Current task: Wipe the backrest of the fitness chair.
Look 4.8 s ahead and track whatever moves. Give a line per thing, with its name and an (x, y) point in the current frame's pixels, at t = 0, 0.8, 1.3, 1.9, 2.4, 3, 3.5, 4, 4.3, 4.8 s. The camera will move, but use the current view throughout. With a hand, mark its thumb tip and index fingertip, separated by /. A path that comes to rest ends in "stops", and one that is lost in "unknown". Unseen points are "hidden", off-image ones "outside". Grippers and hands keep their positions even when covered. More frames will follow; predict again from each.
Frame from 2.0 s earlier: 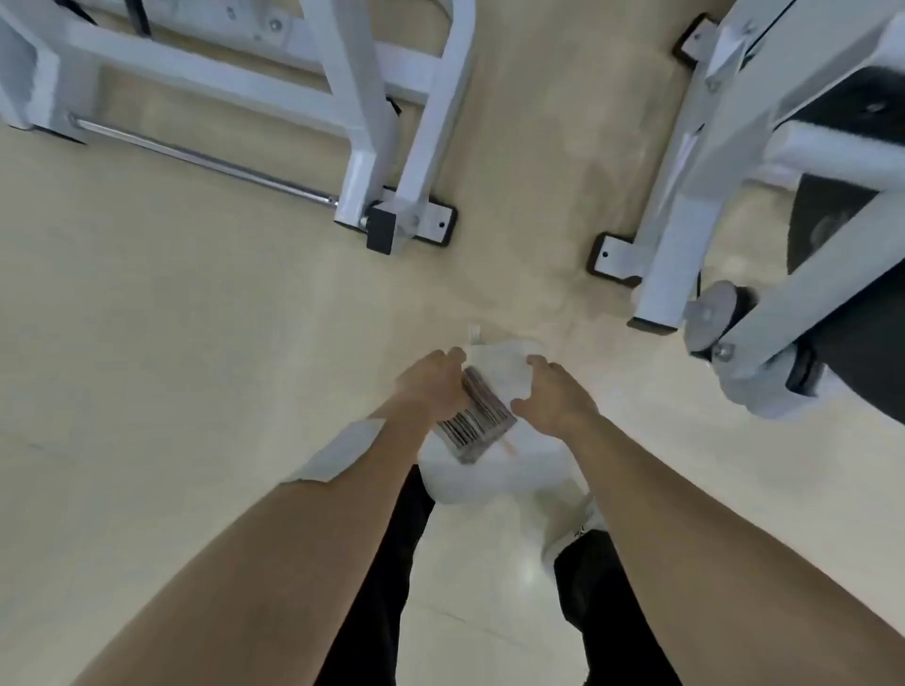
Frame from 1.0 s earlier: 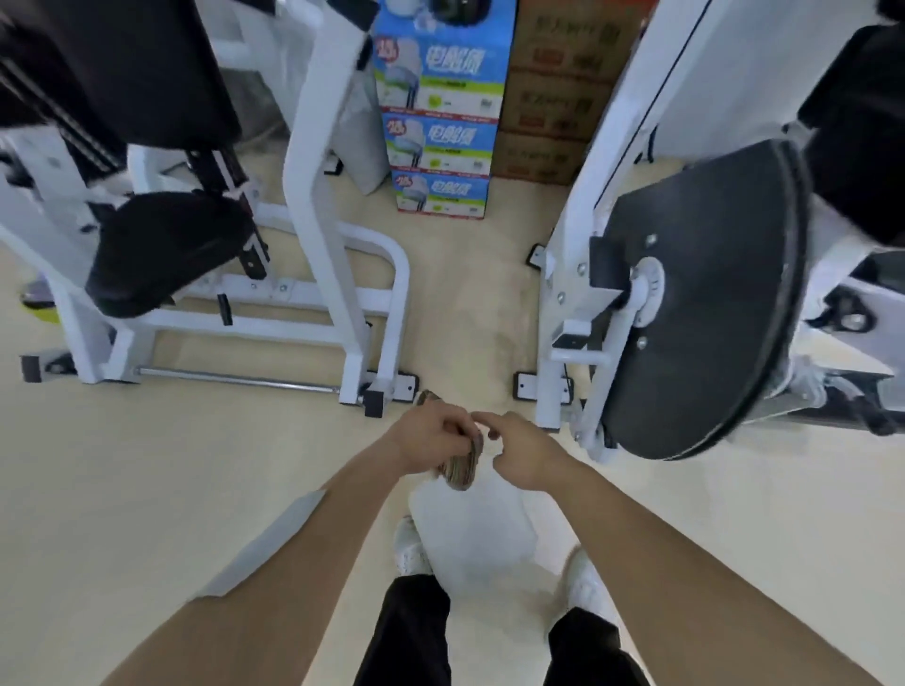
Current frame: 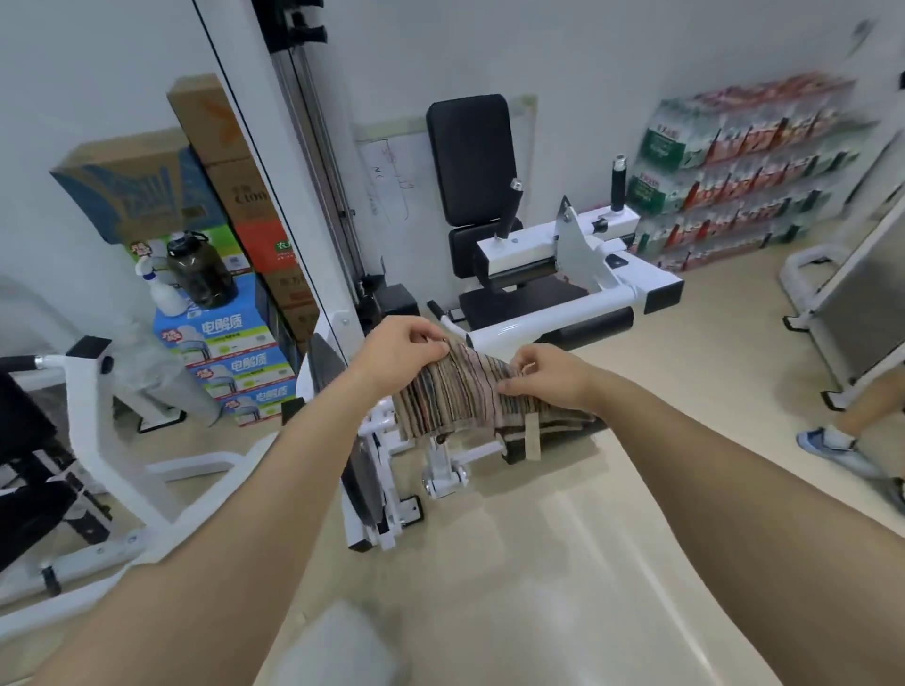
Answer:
striped rag: (467, 396) (607, 165) (626, 115) (641, 117) (570, 112) (486, 131) (445, 123) (452, 111) (481, 130) (463, 119)
left hand: (446, 345)/(450, 347) (594, 135)/(595, 119) (631, 52)/(623, 64) (608, 106)/(604, 107) (558, 102)/(562, 110) (477, 126)/(470, 127) (454, 108)/(440, 123) (467, 102)/(459, 114) (507, 117)/(494, 137) (481, 117)/(464, 124)
right hand: (494, 385)/(512, 384) (610, 162)/(612, 173) (629, 72)/(636, 76) (622, 93)/(624, 102) (560, 94)/(557, 103) (491, 72)/(490, 79) (477, 92)/(477, 101) (493, 103)/(489, 105) (505, 130)/(502, 131) (512, 164)/(513, 172)

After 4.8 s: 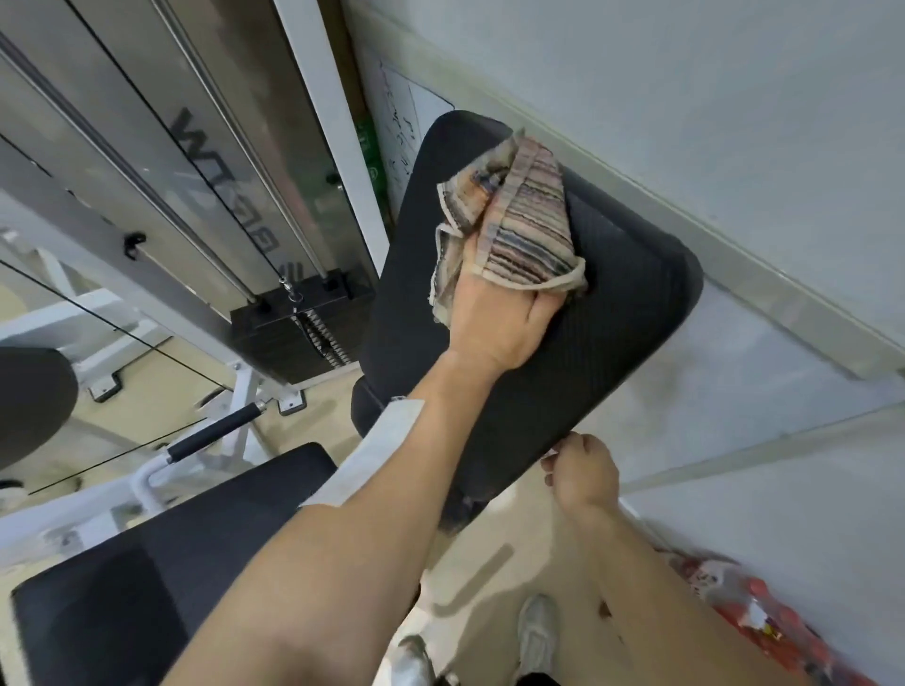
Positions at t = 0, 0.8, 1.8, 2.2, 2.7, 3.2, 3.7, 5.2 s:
striped rag: (509, 223) (431, 279) (371, 378) (427, 457) (407, 439) (359, 377) (402, 423) (549, 437)
left hand: (564, 268)/(535, 234) (487, 292)/(473, 269) (387, 377)/(386, 373) (449, 440)/(467, 448) (419, 417)/(427, 425) (371, 363)/(375, 371) (416, 415)/(406, 419) (519, 451)/(532, 457)
right hand: (564, 442)/(548, 453) (558, 462)/(537, 474) (496, 525)/(487, 528) (505, 518)/(492, 525) (491, 516)/(478, 523) (515, 503)/(503, 506) (527, 505)/(518, 508) (579, 430)/(560, 412)

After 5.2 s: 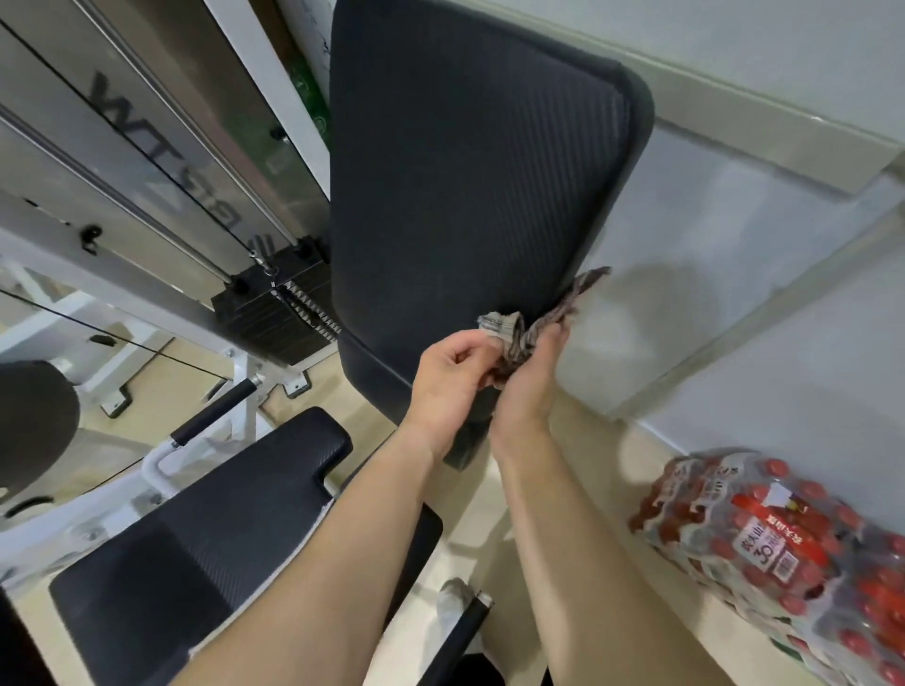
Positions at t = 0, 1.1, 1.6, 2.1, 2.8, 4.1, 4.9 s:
striped rag: (526, 331) (550, 268) (523, 31) outside outside (348, 195) (340, 292)
left hand: (496, 349)/(510, 352) (501, 300)/(502, 332) (513, 128)/(553, 152) (344, 37)/(353, 6) (385, 21)/outside (322, 180)/(352, 204) (324, 283)/(342, 298)
right hand: (553, 314)/(538, 311) (562, 263)/(571, 258) (542, 6)/(537, 19) outside outside/(340, 14) outside (331, 197)/(349, 191)

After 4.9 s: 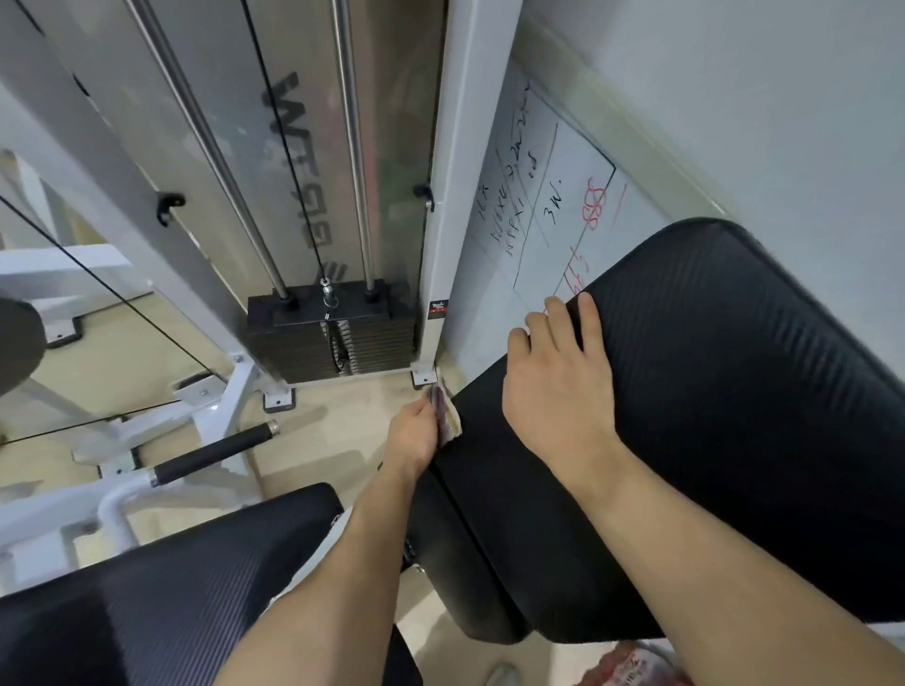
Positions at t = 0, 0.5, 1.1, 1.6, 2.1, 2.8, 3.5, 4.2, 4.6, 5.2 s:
striped rag: (445, 413) (756, 148) (423, 422) (383, 458) (401, 455) (386, 463) (451, 598) (375, 446) (426, 575) (482, 637)
left hand: (431, 392)/(446, 421) (742, 184)/(717, 233) (422, 418)/(432, 440) (375, 450)/(388, 475) (436, 471)/(411, 445) (418, 477)/(412, 464) (480, 613)/(478, 607) (380, 457)/(395, 454) (442, 592)/(459, 594) (458, 623)/(483, 607)
right hand: (531, 363)/(541, 353) (761, 218)/(810, 140) (448, 428)/(460, 377) (429, 443)/(433, 397) (424, 486)/(422, 446) (469, 579)/(449, 549) (519, 672)/(512, 672) (461, 651)/(454, 654) (480, 648)/(467, 649) (511, 617)/(489, 607)

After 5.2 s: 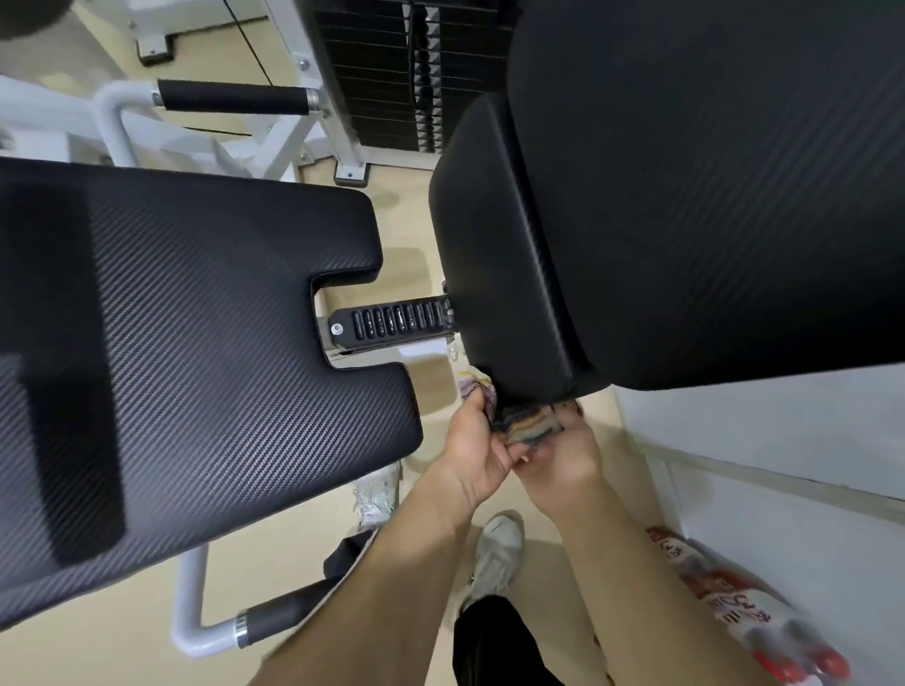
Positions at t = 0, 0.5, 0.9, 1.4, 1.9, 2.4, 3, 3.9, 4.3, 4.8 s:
striped rag: (506, 414) (576, 398) (549, 382) (552, 341) (531, 285) (516, 225) (493, 132) (485, 79) (485, 65) (450, 146)
left hand: (480, 387)/(517, 387) (562, 377)/(606, 376) (551, 393)/(540, 420) (524, 339)/(517, 346) (501, 269)/(497, 280) (488, 186)/(495, 176) (493, 77)/(467, 101) (469, 72)/(456, 92) (480, 62)/(493, 83) (440, 150)/(451, 164)
right hand: (551, 401)/(525, 388) (646, 388)/(608, 358) (541, 435)/(544, 407) (514, 402)/(551, 388) (522, 415)/(547, 383) (455, 320)/(531, 299) (432, 195)/(508, 198) (416, 150)/(480, 67) (434, 129)/(462, 67) (436, 196)/(428, 191)

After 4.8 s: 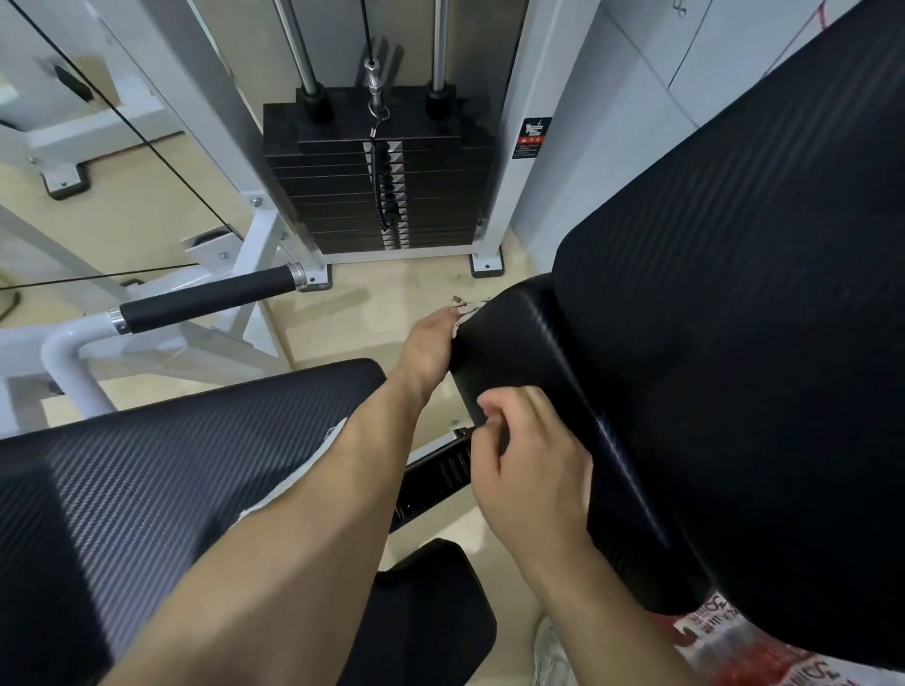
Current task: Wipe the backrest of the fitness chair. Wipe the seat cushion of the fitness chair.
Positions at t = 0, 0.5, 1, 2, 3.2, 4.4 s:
striped rag: (467, 310) (493, 370) (552, 411) (500, 437) (602, 577) hidden
left hand: (453, 312)/(473, 331) (503, 380)/(494, 377) (556, 408)/(540, 421) (498, 429)/(502, 450) (590, 565)/(605, 579) unknown
right hand: (500, 419)/(482, 403) (503, 510)/(491, 507) (553, 598)/(541, 580) (568, 622)/(551, 610) (658, 649)/(634, 626) unknown

